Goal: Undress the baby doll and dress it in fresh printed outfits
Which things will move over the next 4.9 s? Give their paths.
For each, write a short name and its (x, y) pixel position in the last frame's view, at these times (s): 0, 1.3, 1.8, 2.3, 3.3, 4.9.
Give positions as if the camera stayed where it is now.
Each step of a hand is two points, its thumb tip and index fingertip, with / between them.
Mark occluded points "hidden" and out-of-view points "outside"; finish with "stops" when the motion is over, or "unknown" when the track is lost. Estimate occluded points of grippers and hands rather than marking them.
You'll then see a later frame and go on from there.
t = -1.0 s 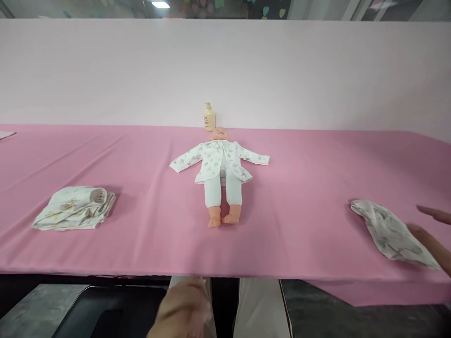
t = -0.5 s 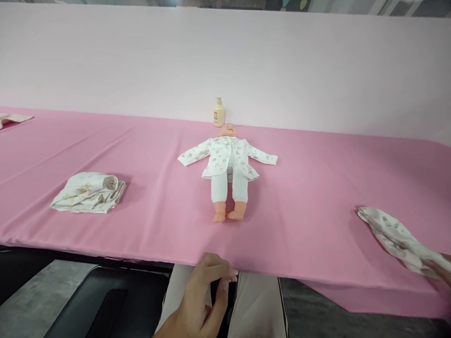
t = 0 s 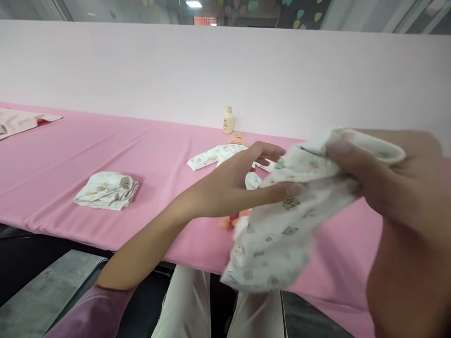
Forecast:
white printed baby pants: (292, 211) (260, 117) (258, 133) (239, 160) (245, 153) (250, 152)
left hand: (292, 188)/(292, 161) (226, 81)/(222, 96) (230, 77)/(214, 110) (258, 119)/(239, 113) (246, 123)/(248, 113) (244, 166)/(245, 153)

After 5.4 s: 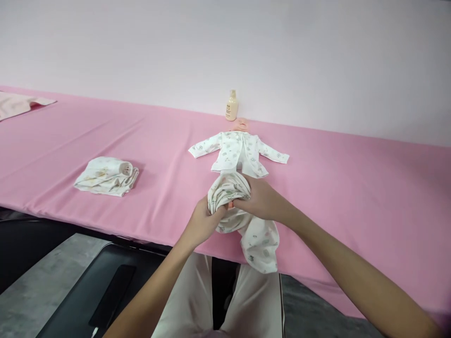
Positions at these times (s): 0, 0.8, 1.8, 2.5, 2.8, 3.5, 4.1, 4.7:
white printed baby pants: (240, 211) (236, 193) (233, 211) (238, 190) (242, 191) (255, 191) (261, 195) (267, 193)
left hand: (229, 202)/(231, 201) (219, 191)/(219, 184) (216, 216)/(221, 211) (218, 179)/(218, 177) (220, 183)/(228, 170) (258, 189)/(253, 186) (261, 194)/(257, 192) (270, 190)/(267, 186)
right hand: (232, 201)/(230, 191) (236, 178)/(238, 173) (234, 205)/(231, 180) (240, 181)/(243, 178) (253, 181)/(245, 181) (271, 176)/(259, 172) (279, 171)/(264, 181) (282, 171)/(268, 175)

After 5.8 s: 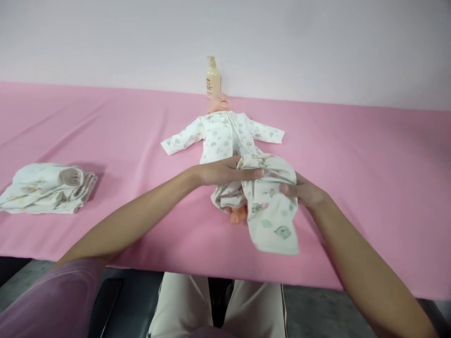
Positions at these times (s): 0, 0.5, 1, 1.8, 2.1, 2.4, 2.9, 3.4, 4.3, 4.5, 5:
white printed baby pants: (262, 195) (259, 190) (254, 184) (254, 212) (256, 212) (253, 211) (249, 186) (240, 190) (228, 175) (227, 176) (223, 167)
left hand: (266, 175)/(265, 186) (251, 192)/(252, 193) (248, 203)/(253, 191) (243, 207)/(251, 190) (237, 209)/(249, 191) (242, 208)/(251, 192) (237, 192)/(238, 173) (221, 192)/(220, 182) (203, 160)/(213, 156) (201, 156)/(213, 160) (208, 134)/(208, 141)
right hand: (276, 191)/(253, 181) (281, 186)/(257, 193) (279, 178)/(287, 201) (249, 228)/(255, 228) (265, 221)/(268, 216) (263, 218)/(259, 194) (266, 188)/(257, 174) (263, 197)/(254, 182) (253, 155)/(240, 159) (251, 154)/(247, 159) (237, 137)/(234, 130)

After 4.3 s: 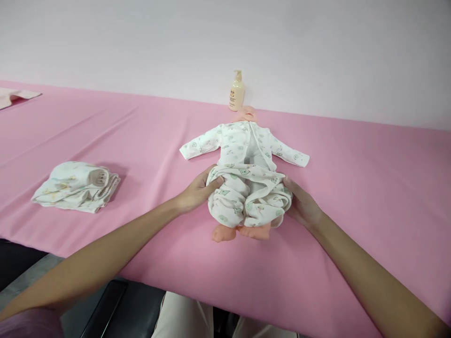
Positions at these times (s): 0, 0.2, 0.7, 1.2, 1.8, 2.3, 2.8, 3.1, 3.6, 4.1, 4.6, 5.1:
white printed baby pants: (248, 192) (247, 193) (244, 184) (243, 191) (239, 166) (240, 178) (242, 197) (241, 205) (241, 207) (240, 198) (239, 184) (242, 185)
baby doll in printed shirt: (247, 161) (247, 161) (247, 161) (247, 161) (240, 156) (241, 162) (239, 167) (239, 167) (239, 167) (239, 167) (239, 167) (241, 163)
left hand: (227, 176)/(234, 170) (225, 172)/(233, 174) (234, 150)/(231, 155) (227, 161)/(230, 168) (227, 127)/(225, 136) (225, 141)/(221, 155) (224, 164)/(209, 176) (223, 181)/(217, 167) (231, 180)/(218, 172) (195, 151)/(193, 144) (228, 151)/(216, 148) (225, 143)/(219, 153)
right hand: (279, 175)/(262, 176) (277, 174)/(269, 177) (265, 155)/(260, 146) (263, 169)/(258, 179) (260, 137)/(265, 142) (260, 147)/(256, 153) (245, 172)/(253, 172) (234, 179)/(247, 179) (244, 191)/(261, 187) (252, 156)/(267, 162) (242, 131)/(255, 134) (260, 145)/(259, 160)

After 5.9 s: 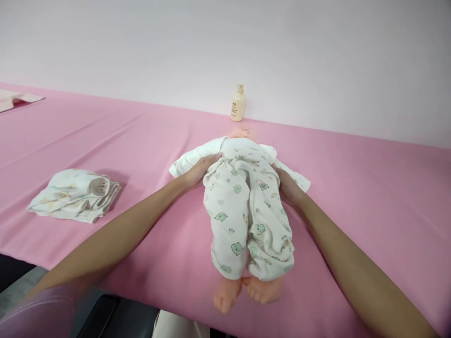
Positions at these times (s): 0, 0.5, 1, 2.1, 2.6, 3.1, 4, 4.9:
white printed baby pants: (247, 208) (241, 199) (238, 200) (238, 205) (243, 203) (239, 204) (239, 199) (240, 207)
left hand: (225, 154)/(230, 164) (223, 150)/(216, 156) (244, 148)/(239, 142) (223, 156)/(216, 165) (221, 158)/(220, 167) (223, 161)/(225, 161) (215, 150)/(212, 151) (226, 189)/(240, 174)
right hand: (268, 163)/(253, 171) (266, 166)/(264, 173) (246, 145)/(247, 137) (253, 154)/(270, 168) (269, 162)/(260, 171) (265, 162)/(257, 166) (258, 150)/(263, 158) (230, 186)/(244, 197)

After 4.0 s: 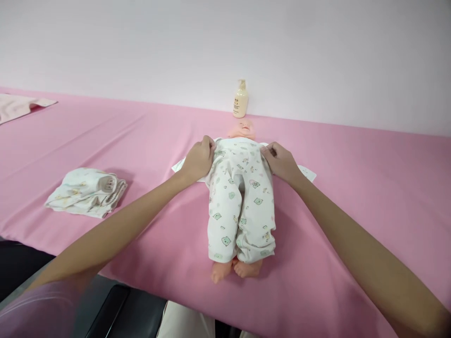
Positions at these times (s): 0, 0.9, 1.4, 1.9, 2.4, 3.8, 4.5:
white printed baby pants: (241, 195) (240, 204) (240, 205) (240, 205) (240, 207) (240, 205) (240, 201)
left hand: (216, 147)/(213, 148) (227, 186)/(241, 170) (226, 195)/(241, 183) (227, 194)/(237, 185) (228, 194)/(239, 182) (241, 243)/(238, 242) (228, 149)/(223, 149)
right hand: (259, 146)/(266, 153) (230, 182)/(245, 194) (249, 187)/(248, 187) (243, 191)/(246, 195) (253, 192)/(252, 188) (277, 256)/(271, 257) (251, 150)/(261, 151)

